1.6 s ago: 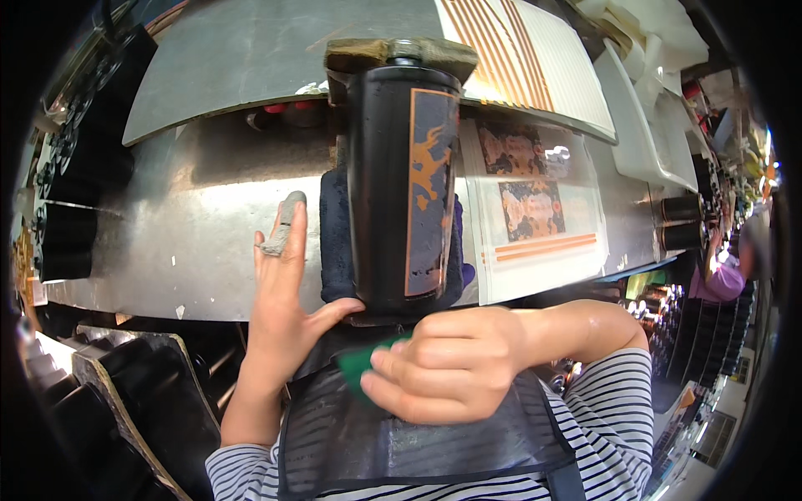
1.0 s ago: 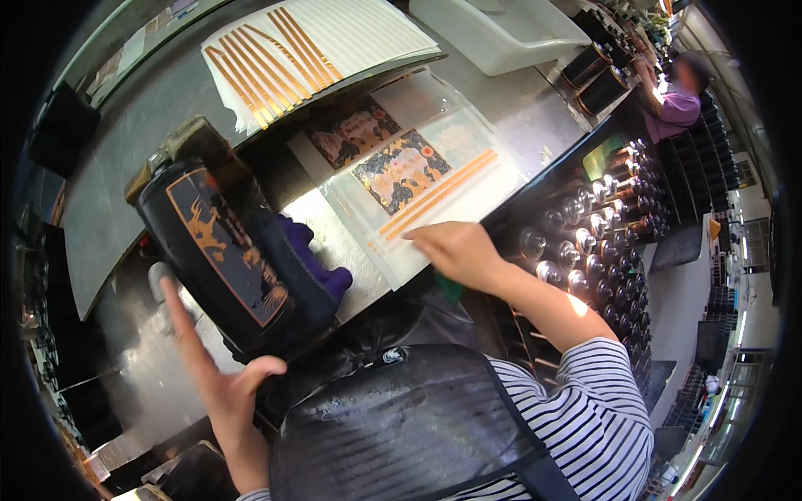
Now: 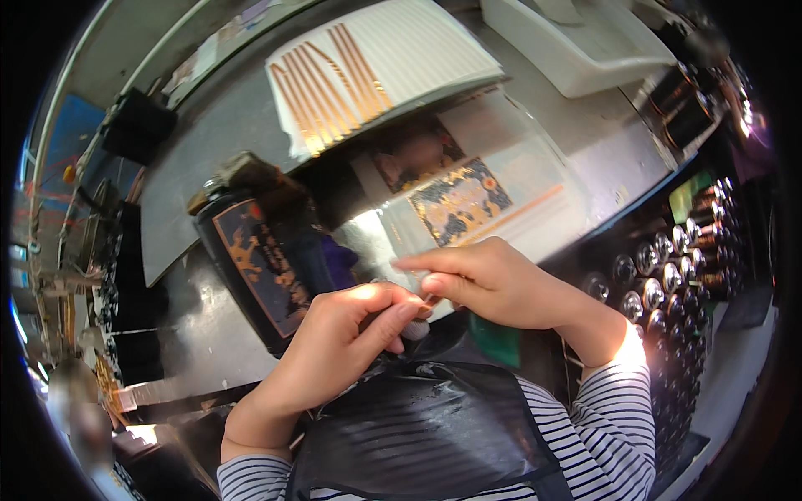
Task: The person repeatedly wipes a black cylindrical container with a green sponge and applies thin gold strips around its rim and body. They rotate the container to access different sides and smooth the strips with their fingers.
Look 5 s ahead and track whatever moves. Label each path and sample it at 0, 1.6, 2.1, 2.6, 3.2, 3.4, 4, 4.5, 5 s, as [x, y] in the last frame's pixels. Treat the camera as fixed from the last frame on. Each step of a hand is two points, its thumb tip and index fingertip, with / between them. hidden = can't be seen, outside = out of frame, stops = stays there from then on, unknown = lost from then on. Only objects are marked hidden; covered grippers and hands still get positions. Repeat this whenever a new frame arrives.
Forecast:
green plastic squeegee: [496, 341] [285, 224] [284, 228] [282, 226] [288, 228] [287, 231] [310, 220] [318, 211] [325, 217]
thin gold strip: [426, 301] [244, 220] [250, 219] [250, 221] [250, 225] [257, 221] [256, 214] [249, 214] [263, 210]
left hand: [405, 303]/[417, 313] [216, 230]/[209, 242] [202, 223]/[206, 203] [204, 223]/[206, 202] [271, 265]/[234, 219] [246, 265]/[221, 228] [278, 284]/[207, 225] [260, 259]/[264, 204] [247, 274]/[211, 227]
right hand: [432, 287]/[412, 268] [250, 203]/[265, 200] [253, 203]/[266, 198] [253, 204]/[266, 198] [253, 204]/[268, 197] [251, 207]/[267, 199] [259, 187]/[273, 193] [265, 170]/[281, 186] [272, 181]/[287, 183]

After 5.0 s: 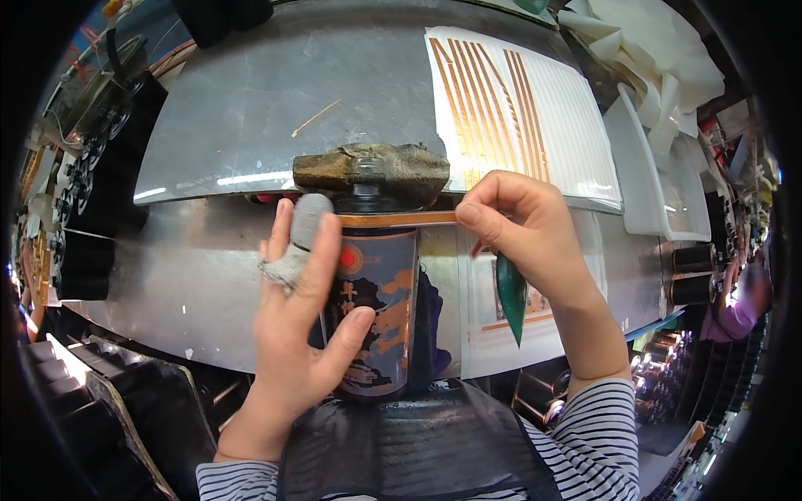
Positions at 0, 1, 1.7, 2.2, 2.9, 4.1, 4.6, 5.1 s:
green plastic squeegee: [511, 297] [520, 290] [519, 294] [497, 311] [481, 307] [456, 385] hidden hidden
thin gold strip: [395, 219] [361, 220] [445, 214] [380, 219] [370, 215] [376, 211] [386, 218] [378, 223]
left hand: [365, 304]/[337, 216] [376, 296]/[425, 234] [381, 293]/[430, 228] [366, 298]/[305, 207] [400, 321]/[302, 203] [343, 289]/[319, 211] [348, 212]/[348, 207] [363, 219]/[358, 209]
right hand: [458, 212]/[462, 220] [476, 199]/[472, 218] [477, 206]/[475, 219] [446, 224]/[451, 228] [430, 219]/[435, 220] [429, 307]/[427, 247] [397, 308]/[383, 224] [389, 312]/[407, 212]

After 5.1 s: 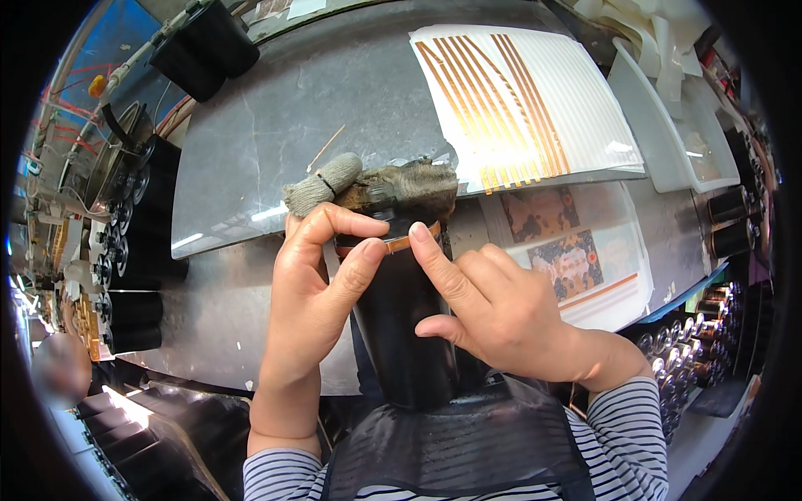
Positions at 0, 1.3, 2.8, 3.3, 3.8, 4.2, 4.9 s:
black bottle with dragon label: [401, 313] [409, 320] [403, 327] [411, 325] [406, 320] [400, 317] [408, 316]
green plastic squeegee: hidden hidden [430, 260] [455, 253] [451, 254] [456, 257] [563, 386]
thin gold strip: [396, 244] [408, 238] [358, 241] [384, 236] [377, 239] [375, 243] [383, 199]
left hand: [381, 244]/[376, 234] [385, 304]/[386, 248] [356, 327]/[337, 245] [421, 301]/[326, 209] [419, 313]/[320, 221] [422, 329]/[317, 236] [305, 344]/[318, 263]
right hand: [422, 326]/[421, 230] [423, 346]/[429, 244] [439, 233]/[440, 172] [455, 225]/[458, 172] [447, 226]/[449, 176] [453, 229]/[456, 179] [561, 341]/[551, 356]

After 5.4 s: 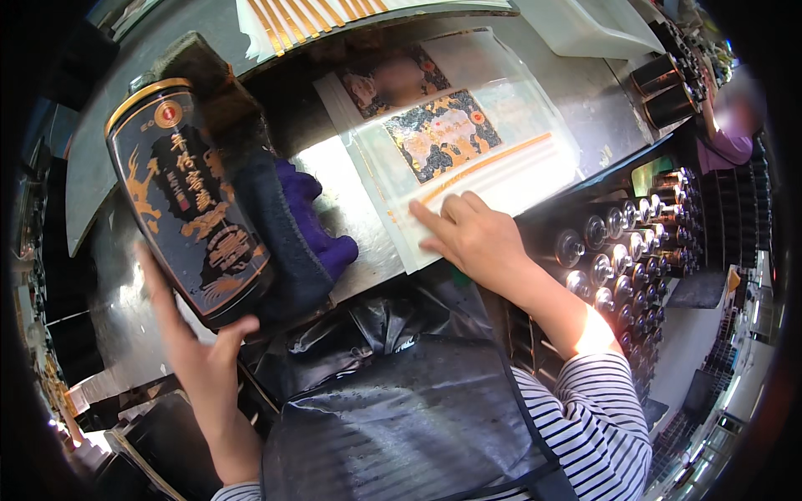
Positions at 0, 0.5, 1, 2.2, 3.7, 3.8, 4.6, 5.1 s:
black bottle with dragon label: [190, 200] [188, 205] [188, 205] [188, 205] [188, 205] [188, 205] [188, 205] [197, 225]
green plastic squeegee: [459, 278] [433, 312] [379, 378] [328, 345] [329, 334] [330, 333] [337, 343] [356, 326]
thin gold strip: [482, 165] [464, 251] [213, 388] [223, 321] [200, 327] [199, 326] [206, 322] [227, 316]
left hand: [261, 314]/[136, 246] [401, 292]/[422, 301] [258, 362]/[259, 355] [193, 297]/[194, 281] [257, 339]/[234, 308] [264, 346]/[249, 320] [261, 339]/[225, 304] [268, 293]/[185, 250]
right hand: [434, 247]/[421, 208] [423, 313]/[407, 305] [295, 338]/[304, 320] [276, 295]/[299, 283] [279, 297]/[309, 275] [276, 288]/[307, 272] [278, 296]/[296, 289] [295, 275]/[310, 271]

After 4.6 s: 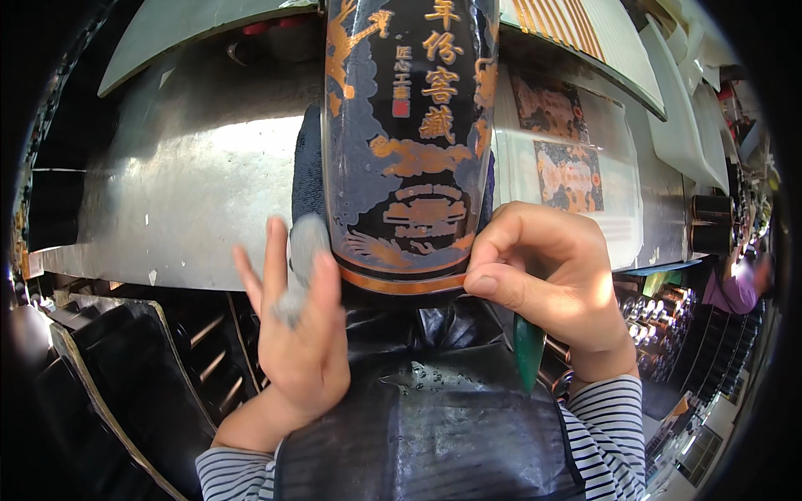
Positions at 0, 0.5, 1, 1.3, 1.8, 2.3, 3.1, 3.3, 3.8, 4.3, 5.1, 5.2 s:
black bottle with dragon label: [409, 138] [405, 136] [405, 134] [403, 130] [401, 126] [396, 132] [391, 124] [399, 115] [394, 119] [381, 123] [404, 89] [402, 89]
green plastic squeegee: [529, 351] [531, 336] [531, 335] [525, 343] [540, 336] [524, 344] [549, 341] [541, 346] [542, 336] [518, 360] [548, 291] [550, 284]
thin gold strip: [401, 287] [411, 282] [412, 289] [401, 285] [425, 287] [425, 284] [414, 287] [434, 280] [463, 272] [393, 292] [419, 282] [422, 282]
left hand: [350, 303]/[339, 248] [406, 257]/[355, 156] [453, 311]/[480, 281] [397, 266]/[336, 177] [441, 309]/[487, 278] [366, 326]/[404, 301] [404, 311]/[457, 299] [406, 277]/[400, 204] [384, 322]/[439, 309] [348, 315]/[337, 267] [425, 279]/[280, 115] [421, 278]/[283, 113]
right hand: [466, 276]/[477, 275] [480, 258]/[484, 259] [485, 247]/[482, 251] [467, 274]/[478, 267] [492, 257]/[481, 256] [465, 271]/[471, 269] [491, 255]/[475, 262] [478, 266]/[478, 265] [489, 253]/[476, 260] [454, 292]/[459, 282] [459, 312]/[455, 273] [462, 314]/[456, 272]

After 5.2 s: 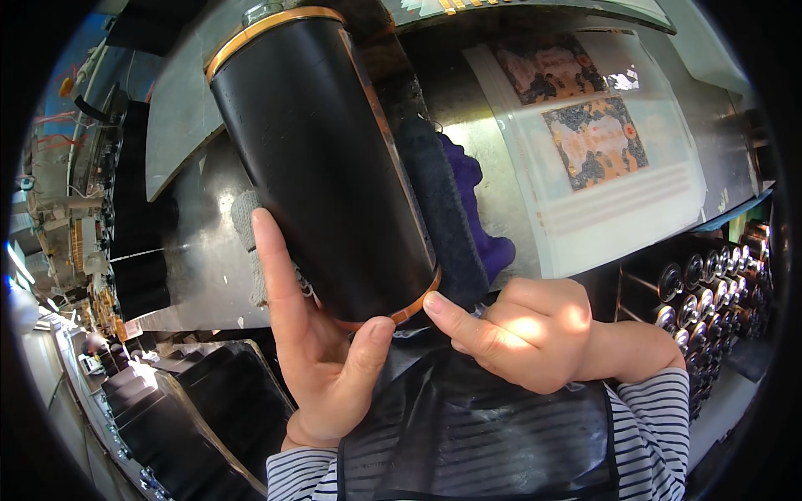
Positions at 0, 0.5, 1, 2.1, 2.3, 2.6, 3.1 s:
green plastic squeegee: [553, 292] [573, 252] [493, 287] [478, 299] [487, 300] [485, 296] [459, 359]
thin gold strip: [403, 313] [389, 313] [391, 304] [386, 321] [391, 317] [392, 319] [384, 308]
left hand: [393, 312]/[257, 216] [415, 302]/[263, 226] [387, 287]/[266, 219] [409, 285]/[248, 202] [405, 296]/[243, 213] [412, 291]/[241, 206] [391, 357]/[223, 200]
right hand: [478, 327]/[440, 297] [573, 162]/[533, 168] [488, 266]/[495, 237] [468, 285]/[480, 254] [474, 291]/[486, 261] [480, 276]/[492, 248] [458, 323]/[484, 288]

